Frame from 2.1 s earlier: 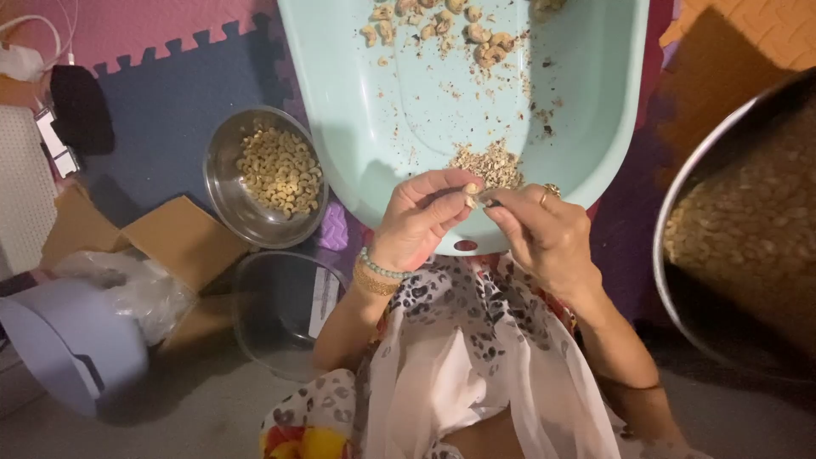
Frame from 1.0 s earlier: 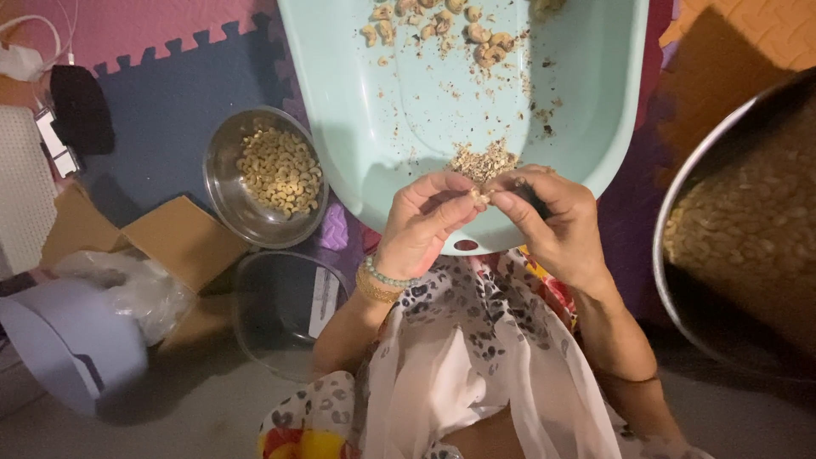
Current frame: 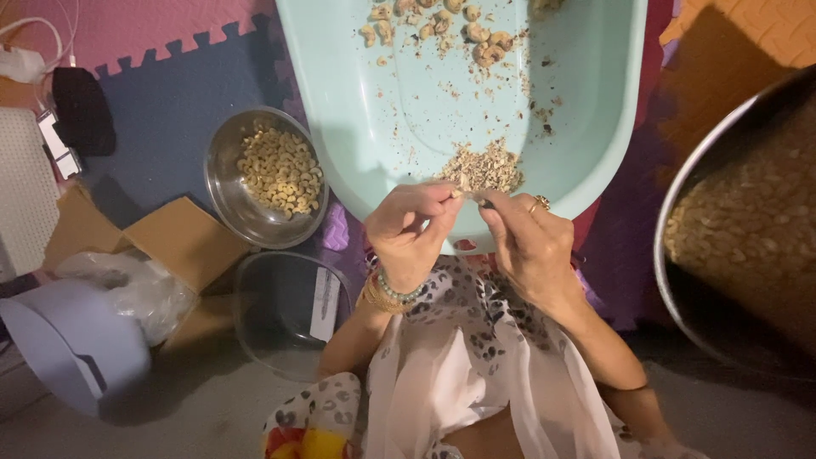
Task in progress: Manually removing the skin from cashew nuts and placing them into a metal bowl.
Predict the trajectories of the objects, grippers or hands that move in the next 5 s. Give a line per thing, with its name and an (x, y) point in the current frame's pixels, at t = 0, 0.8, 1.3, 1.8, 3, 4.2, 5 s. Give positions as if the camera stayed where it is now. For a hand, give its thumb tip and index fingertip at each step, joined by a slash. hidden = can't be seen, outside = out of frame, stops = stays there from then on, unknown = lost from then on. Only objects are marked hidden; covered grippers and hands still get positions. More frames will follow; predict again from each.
left hand: (457, 200)/(442, 203) (451, 192)/(434, 194) (457, 199)/(438, 201) (453, 198)/(434, 206) (452, 204)/(439, 191) (443, 207)/(434, 193) (442, 214)/(440, 189)

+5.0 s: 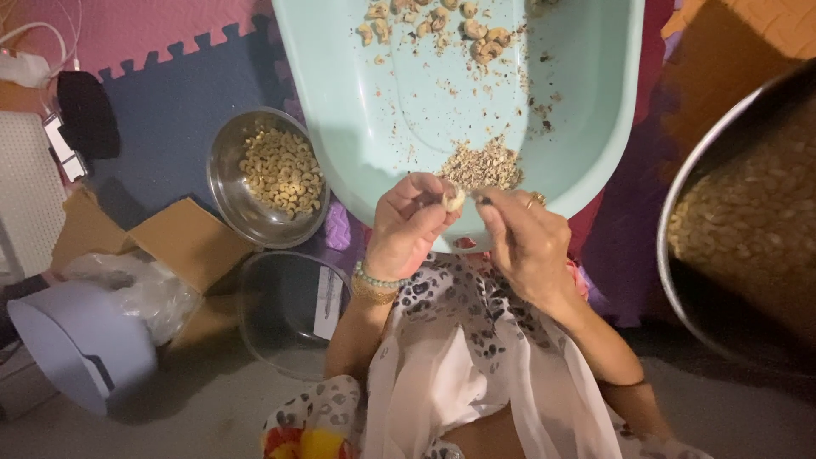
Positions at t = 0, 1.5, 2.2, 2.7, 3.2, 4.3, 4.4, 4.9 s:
small black-handled knife: (483, 199) (504, 205) (491, 214) (497, 202) (490, 215) (503, 207) stops
cashew nut: (455, 199) (469, 200) (468, 196) (467, 199) (466, 197) (471, 199) (470, 199) (470, 207)
left hand: (441, 211)/(439, 186) (469, 212)/(467, 186) (465, 211)/(463, 186) (466, 214)/(464, 190) (460, 212)/(463, 185) (462, 210)/(473, 187) (459, 209)/(471, 187) (461, 214)/(472, 197)
right hand: (487, 205)/(474, 194) (490, 212)/(489, 199) (495, 216)/(489, 207) (502, 208)/(493, 202) (495, 222)/(487, 214) (482, 212)/(484, 188) (488, 208)/(485, 185) (487, 210)/(486, 198)

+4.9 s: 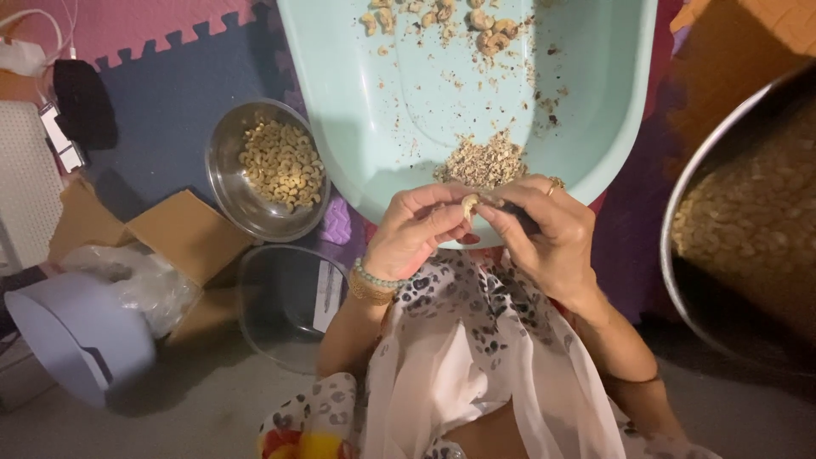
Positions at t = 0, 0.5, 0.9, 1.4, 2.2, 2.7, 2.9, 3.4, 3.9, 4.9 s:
small black-handled knife: (504, 204) (490, 208) (488, 206) (486, 193) (485, 214) (486, 205) (488, 199) (491, 218) (505, 205) (575, 178)
cashew nut: (469, 204) (461, 196) (464, 195) (458, 190) (463, 195) (460, 194) (461, 193) (468, 195) (468, 195) hidden
left hand: (460, 211)/(471, 194) (454, 199)/(469, 181) (454, 199)/(462, 185) (449, 196)/(454, 185) (455, 202)/(460, 189) (453, 200)/(459, 185) (455, 199)/(462, 181) (461, 205)/(469, 184) (464, 201)/(469, 180) (293, 208)/(277, 197)
right hand: (486, 207)/(486, 195) (500, 216)/(486, 200) (489, 213)/(484, 200) (496, 196)/(492, 186) (490, 218)/(477, 212) (484, 208)/(485, 199) (497, 203)/(494, 194) (486, 217)/(477, 206) (481, 215)/(485, 203) (563, 188)/(554, 179)

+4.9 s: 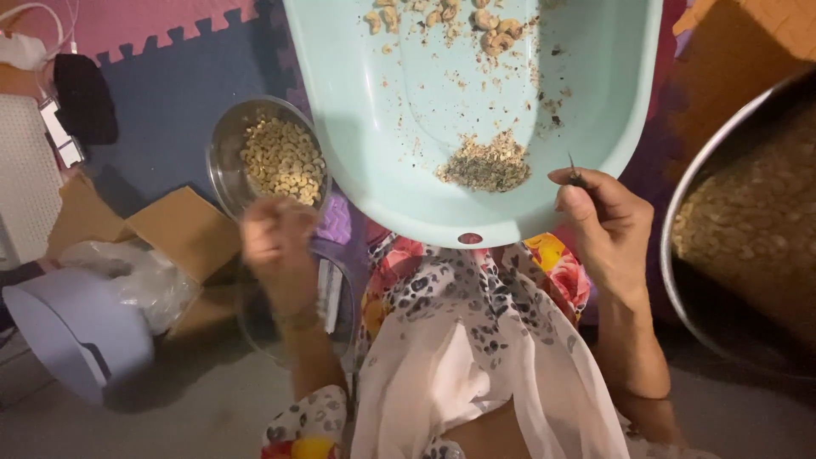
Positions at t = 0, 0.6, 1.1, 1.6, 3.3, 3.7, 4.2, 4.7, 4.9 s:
small black-handled knife: (576, 180) (596, 174) (586, 179) (568, 179) (572, 173) (554, 126) (514, 160) (508, 166) (503, 168)
cashew nut: hidden hidden hidden hidden hidden (495, 110) (493, 130) (487, 138) (481, 142)
left hand: (294, 208)/(278, 197) (489, 152)/(497, 144) (515, 155)/(515, 151) (488, 158)/(495, 150) outside (479, 125)/(493, 111) (481, 153)/(489, 132) (481, 159)/(486, 141) (476, 162)/(480, 146)
right hand: (564, 189)/(555, 180) (587, 187)/(578, 174) (575, 188)/(564, 180) (557, 191)/(546, 183) (564, 190)/(554, 174) (536, 142)/(534, 121) (521, 165)/(512, 141) (512, 171)/(502, 153) (511, 170)/(499, 153)

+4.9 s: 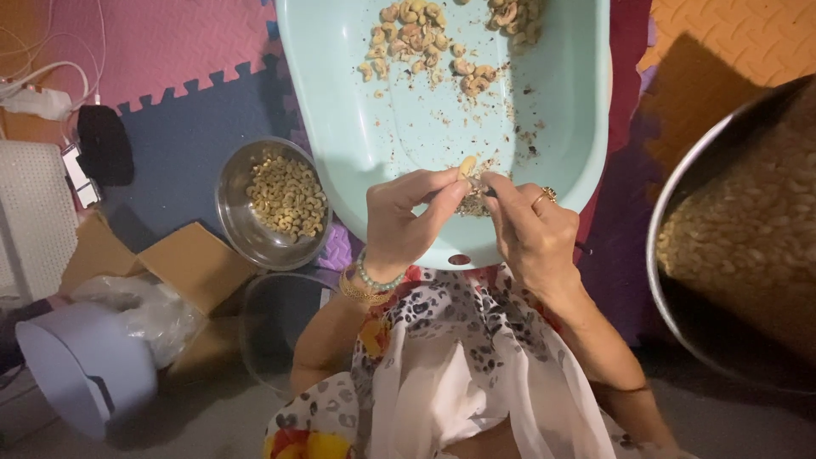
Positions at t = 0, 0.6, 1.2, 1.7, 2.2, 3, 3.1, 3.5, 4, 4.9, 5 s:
small black-handled knife: (488, 190) (489, 193) (473, 201) (476, 203) (487, 199) (479, 212) (479, 210) (480, 208) (497, 193) (478, 209) (478, 209)
cashew nut: (467, 167) (458, 188) (457, 182) (458, 187) (455, 193) stops
left hand: (462, 185)/(466, 171) (457, 204)/(458, 190) (451, 199)/(451, 189) (452, 203)/(454, 193) (446, 205)/(452, 197) (444, 205)/(452, 194) (445, 205)/(453, 194) (450, 207)/(455, 193) (451, 213)/(454, 196) stops
right hand: (496, 192)/(484, 177) (491, 198)/(480, 183) (480, 202)/(471, 192) (482, 208)/(472, 195) (491, 203)/(482, 193) (487, 215)/(476, 206) (485, 214)/(478, 202) (494, 210)/(481, 195) (498, 197)/(490, 183) (482, 213)/(473, 203) (481, 214)/(473, 204)

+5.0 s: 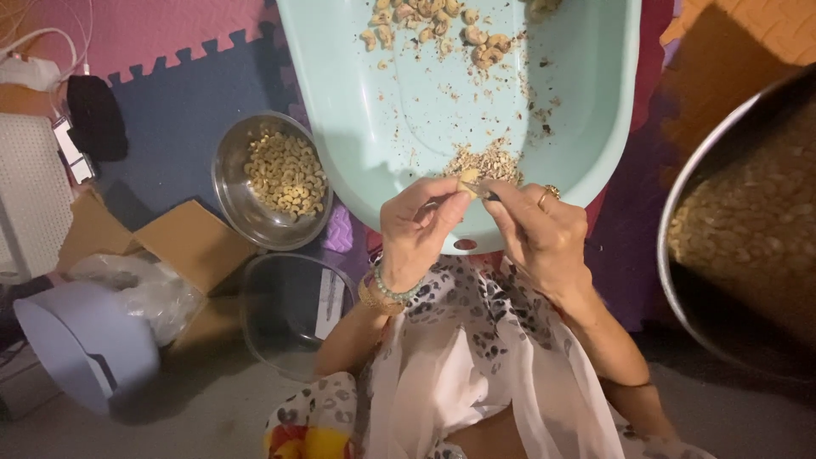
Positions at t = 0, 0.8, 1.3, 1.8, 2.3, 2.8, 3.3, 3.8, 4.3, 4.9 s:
small black-handled knife: (488, 194) (494, 201) (492, 201) (492, 196) (498, 200) (507, 182) (497, 213) (495, 206) (505, 205) (505, 204)
cashew nut: (468, 181) (470, 188) (469, 190) (469, 187) (469, 192) (476, 200) stops
right hand: (492, 199)/(483, 188) (498, 204)/(485, 195) (497, 203)/(491, 190) (505, 195)/(493, 182) (503, 202)/(498, 191) (509, 188)/(501, 176) (505, 217)/(490, 205) (503, 207)/(496, 194) (513, 211)/(502, 197) (514, 209)/(505, 195)

